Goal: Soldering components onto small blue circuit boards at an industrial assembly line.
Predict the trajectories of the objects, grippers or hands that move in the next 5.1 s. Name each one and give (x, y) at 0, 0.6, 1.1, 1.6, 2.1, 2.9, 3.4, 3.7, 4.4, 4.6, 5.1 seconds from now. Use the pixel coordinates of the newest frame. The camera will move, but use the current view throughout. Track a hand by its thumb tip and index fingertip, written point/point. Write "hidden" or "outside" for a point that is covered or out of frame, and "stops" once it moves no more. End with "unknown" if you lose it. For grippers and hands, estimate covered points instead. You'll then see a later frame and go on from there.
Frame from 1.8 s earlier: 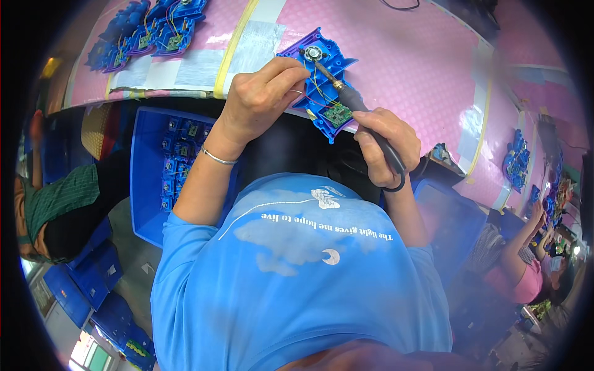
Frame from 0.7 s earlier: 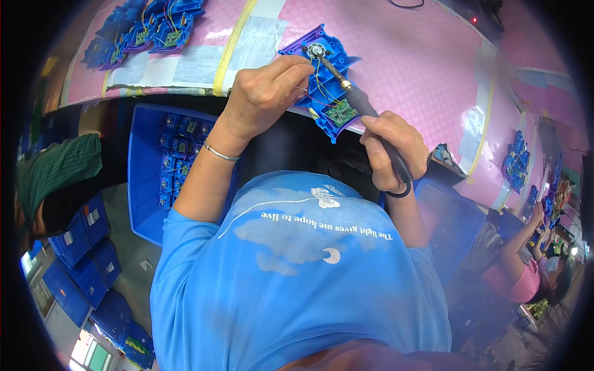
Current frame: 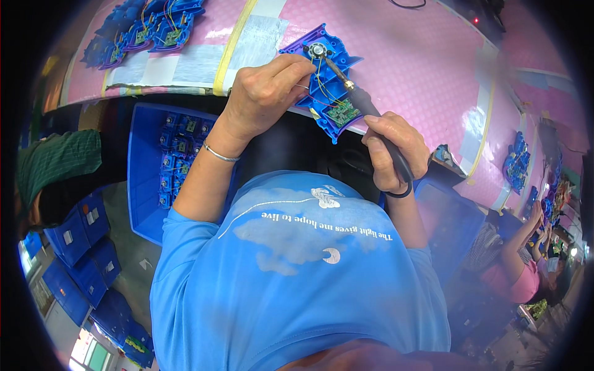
black soldering iron: (363, 103) (361, 103) (359, 102) (355, 100) (357, 100) (359, 100) (361, 100) (361, 100) (363, 101) (369, 102) (388, 107)
blue plastic shell with circuit board: (327, 83) (327, 83) (327, 83) (327, 83) (327, 83) (327, 83) (327, 83) (327, 83) (327, 83) (327, 83) (323, 71)
thin solder wire: (303, 87) (302, 86) (304, 88) (304, 89) (303, 88) (301, 86) (302, 84) (302, 84) (297, 83) (284, 100) hidden
left hand: (307, 77)/(310, 69) (306, 83)/(313, 68) (308, 81)/(314, 67) (306, 83)/(313, 68) (305, 83)/(313, 68) (306, 82)/(311, 67) (306, 82)/(313, 68) (305, 79)/(313, 68) (306, 81)/(310, 70) (293, 102)/(292, 89) (291, 75)/(310, 64)

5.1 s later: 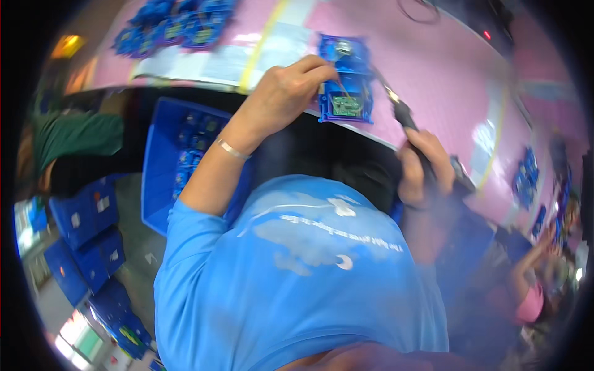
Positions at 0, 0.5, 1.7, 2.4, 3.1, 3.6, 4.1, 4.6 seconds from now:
black soldering iron: (404, 116) (411, 118) (333, 56) (285, 33) (303, 39) (352, 68) (437, 110) (405, 109)
blue plastic shell with circuit board: (345, 79) (258, 19) (212, 11) stops
blue plastic shell with circuit board: hidden hidden hidden (510, 161) (418, 100) (397, 83) (397, 83) (387, 87)
blue plastic shell with circuit board: hidden hidden hidden (520, 177) (451, 98) (419, 82) stops
blue plastic shell with circuit board: hidden hidden hidden (524, 190) (478, 101) (454, 87) stops
left hand: (315, 81)/(334, 72) (234, 14)/(246, 11) (344, 89)/(347, 79) (296, 62)/(298, 49) (315, 74)/(320, 60) (361, 131)/(376, 79) (354, 85)/(364, 69) (377, 86)/(375, 77)
right hand: (404, 150)/(409, 133) (416, 154)/(419, 132) (406, 114)/(417, 78) (531, 179)/(537, 176) (469, 91)/(485, 88) (362, 135)/(354, 107) (401, 137)/(416, 131) (352, 147)/(386, 131)

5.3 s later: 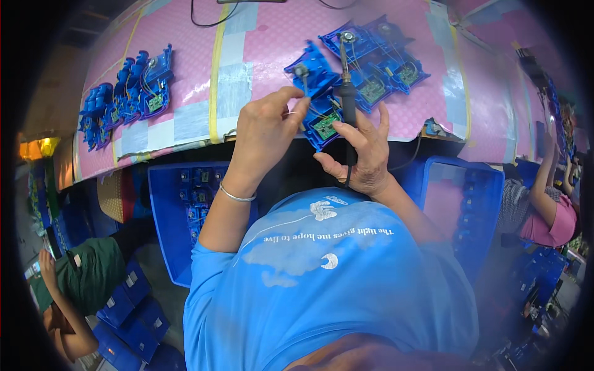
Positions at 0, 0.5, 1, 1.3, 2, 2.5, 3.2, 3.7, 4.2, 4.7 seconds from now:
black soldering iron: (348, 99) (355, 98) (357, 98) (326, 105) (296, 82) (311, 106) (309, 113) (307, 111) (307, 112) (301, 111)
blue plastic shell with circuit board: (317, 96) (320, 96) (313, 98) (287, 107) (279, 109) stops
thin solder wire: hidden hidden hidden hidden (276, 125) (247, 102) (250, 103) (252, 100) (258, 98) (249, 100)
left hand: (303, 103)/(299, 99) (301, 99)/(309, 86) (291, 107)/(292, 99) (275, 117)/(277, 107) (271, 131)/(267, 102) (247, 107)/(241, 111) (253, 106)/(248, 111) (253, 104)/(247, 108) (258, 102)/(253, 107) (250, 105)/(244, 106)
right hand: (319, 155)/(338, 124) (326, 150)/(345, 122) (332, 148)/(347, 119) (313, 162)/(322, 129) (291, 129)/(294, 109) (330, 141)/(319, 120) (328, 140)/(318, 121) (327, 137)/(315, 119) (328, 139)/(316, 121) (324, 135)/(313, 117)

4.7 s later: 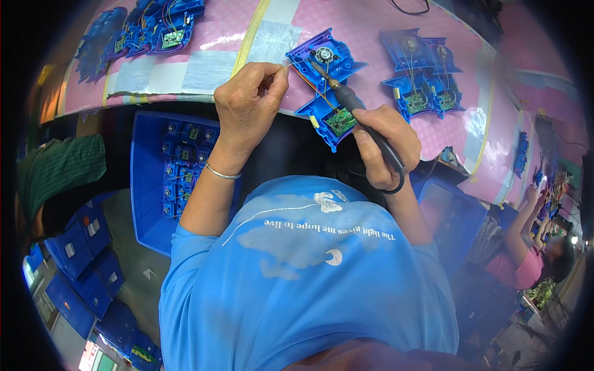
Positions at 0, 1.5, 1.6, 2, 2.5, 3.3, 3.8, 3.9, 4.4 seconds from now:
black soldering iron: (348, 99) (351, 97) (351, 97) (349, 98) (350, 96) (352, 95) (352, 97) (353, 97) (360, 103)
thin solder wire: (288, 66) (293, 101) (294, 99) (294, 92) (293, 91) (294, 88) (294, 88) (288, 88) (302, 98)
left hand: (287, 72)/(279, 70) (295, 81)/(301, 72) (296, 81)/(301, 71) (297, 81)/(298, 73) (294, 81)/(298, 72) (295, 81)/(300, 70) (293, 80)/(300, 69) (290, 79)/(296, 69) (308, 94)/(313, 81)
right hand: (362, 132)/(360, 111) (364, 129)/(364, 105) (365, 129)/(364, 105) (363, 128)/(359, 105) (364, 128)/(362, 105) (366, 129)/(363, 104) (367, 132)/(365, 106) (369, 133)/(366, 107) (374, 138)/(372, 113)

